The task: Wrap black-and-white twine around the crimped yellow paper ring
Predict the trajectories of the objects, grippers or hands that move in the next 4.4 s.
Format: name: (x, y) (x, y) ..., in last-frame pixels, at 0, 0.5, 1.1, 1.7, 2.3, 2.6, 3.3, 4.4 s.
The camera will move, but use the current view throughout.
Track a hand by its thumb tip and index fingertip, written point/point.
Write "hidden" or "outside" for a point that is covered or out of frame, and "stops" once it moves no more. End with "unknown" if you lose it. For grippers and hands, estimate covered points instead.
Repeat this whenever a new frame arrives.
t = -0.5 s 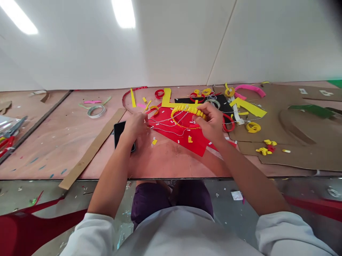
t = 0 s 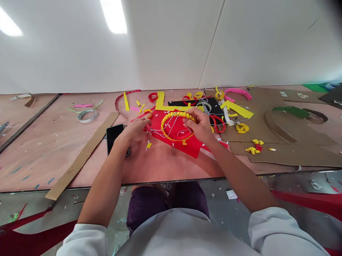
crimped yellow paper ring: (178, 126) (174, 133) (174, 131) (171, 126) (170, 125) (170, 125) (169, 126) (174, 126)
left hand: (148, 132)/(152, 128) (148, 127)/(154, 121) (166, 147)/(173, 135) (163, 137)/(167, 129) (158, 135)/(167, 124) (159, 136)/(168, 123) (156, 122)/(155, 118) (157, 123)/(155, 122)
right hand: (182, 119)/(187, 119) (177, 123)/(179, 123) (176, 117)/(180, 121) (173, 141)/(174, 109) (170, 141)/(173, 108) (170, 141)/(173, 109) (172, 144)/(174, 107) (180, 116)/(181, 114)

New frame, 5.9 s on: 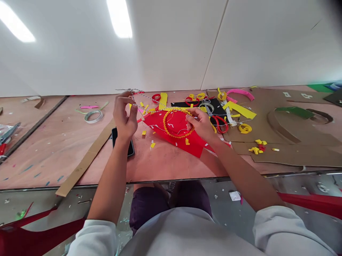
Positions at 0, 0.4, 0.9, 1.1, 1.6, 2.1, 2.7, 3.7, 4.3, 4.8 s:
crimped yellow paper ring: (178, 123) (179, 124) (181, 124) (182, 124) (183, 129) (184, 129) (181, 133) (180, 133) (183, 123) (187, 120)
black-and-white twine: (152, 108) (156, 122) (163, 126) (163, 129) (160, 127) (163, 128) (165, 134) (174, 130) (180, 124) (177, 123)
left hand: (138, 105)/(135, 105) (140, 103)/(139, 111) (159, 120)/(149, 127) (160, 143)/(151, 144) (136, 103)/(137, 110) (151, 113)/(150, 123) (155, 126)/(154, 128) (168, 124)/(166, 126) (175, 134)/(176, 138) (169, 129)/(167, 132)
right hand: (185, 115)/(186, 113) (185, 115)/(186, 113) (186, 116)/(186, 113) (188, 114)/(188, 111) (188, 115)/(187, 115) (188, 117)/(186, 116) (185, 121)/(182, 120) (183, 121)/(180, 119) (188, 113)/(188, 112) (192, 110)/(193, 109)

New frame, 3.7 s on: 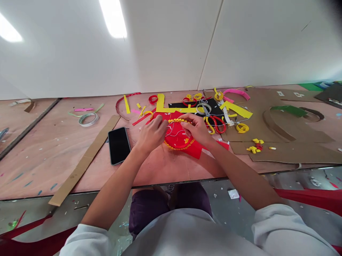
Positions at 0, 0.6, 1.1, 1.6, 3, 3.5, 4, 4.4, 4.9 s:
crimped yellow paper ring: (178, 134) (182, 125) (185, 121) (183, 122) (180, 141) stops
black-and-white twine: (172, 132) (179, 126) (175, 125) (184, 137) (179, 142) (178, 142) (176, 143) (175, 145) (178, 145)
left hand: (166, 126)/(164, 128) (174, 137)/(175, 140) (167, 131)/(165, 135) (177, 198)/(171, 189) (171, 111)/(169, 111) (164, 106)/(166, 108) (163, 113)/(163, 114) (170, 120)/(169, 121) (167, 122)/(165, 122)
right hand: (181, 123)/(178, 120) (186, 115)/(186, 113) (190, 111)/(191, 110) (189, 110)/(189, 111) (182, 130)/(179, 127) (182, 131)/(179, 129) (182, 132)/(178, 131) (179, 131)/(177, 129) (181, 130)/(179, 128)

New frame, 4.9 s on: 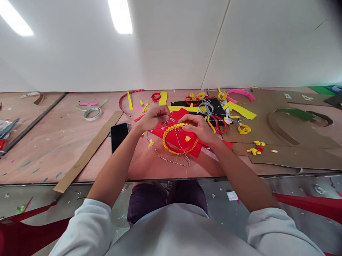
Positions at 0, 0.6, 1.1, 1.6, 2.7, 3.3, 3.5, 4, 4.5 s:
crimped yellow paper ring: (180, 139) (179, 140) (180, 139) (178, 138) (177, 125) (175, 132) (176, 135) (177, 131) (179, 127)
black-and-white twine: (177, 142) (176, 143) (178, 141) (175, 140) (176, 135) (175, 138) (175, 141) (177, 139) (177, 135)
left hand: (167, 119)/(166, 119) (164, 113)/(161, 113) (164, 103)/(158, 106) (166, 100)/(160, 104) (167, 102)/(161, 99) (167, 106)/(164, 101) (168, 111)/(166, 108) (176, 123)/(173, 119) (167, 105)/(164, 110)
right hand: (181, 128)/(179, 125) (181, 130)/(178, 128) (181, 128)/(179, 125) (178, 127)/(177, 126) (181, 123)/(181, 118) (181, 125)/(181, 121) (182, 125)/(181, 121) (184, 121)/(184, 117) (186, 117)/(186, 114)

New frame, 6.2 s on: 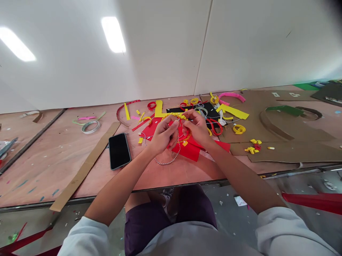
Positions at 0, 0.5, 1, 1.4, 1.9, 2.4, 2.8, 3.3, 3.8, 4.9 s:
black-and-white twine: (178, 142) (174, 140) (176, 132) (182, 140) (176, 133) (177, 131) (177, 130) (177, 130) (177, 138) (177, 140)
left hand: (181, 121)/(177, 128) (175, 125)/(174, 126) (197, 159)/(190, 158) (180, 207)/(174, 203) (181, 144)/(177, 138) (175, 128)/(172, 126) (172, 132)/(174, 128) (174, 131)/(173, 124) (185, 140)/(180, 139) (181, 131)/(177, 133)

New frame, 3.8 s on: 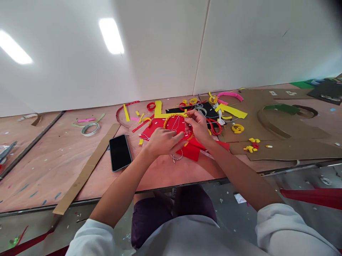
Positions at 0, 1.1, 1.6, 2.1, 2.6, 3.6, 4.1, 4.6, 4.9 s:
crimped yellow paper ring: (178, 127) (178, 129) (178, 129) (178, 129) (179, 129) (180, 129) (184, 123) (184, 123) (181, 125)
black-and-white twine: (177, 139) (178, 141) (177, 141) (177, 141) (178, 141) (177, 141) (184, 133) (180, 139) (178, 141)
left hand: (185, 141)/(180, 140) (181, 131)/(177, 134) (179, 129)/(174, 131) (180, 130)/(174, 133) (175, 133)/(174, 133) (172, 132)/(173, 134) (179, 147)/(173, 150) (176, 144)/(169, 149) (180, 131)/(177, 129)
right hand: (184, 118)/(186, 116) (181, 120)/(184, 117) (181, 120)/(178, 126) (179, 124)/(179, 125) (178, 124)/(177, 125) (179, 124)/(176, 123) (188, 116)/(183, 112) (187, 115)/(183, 112) (185, 119)/(180, 115)

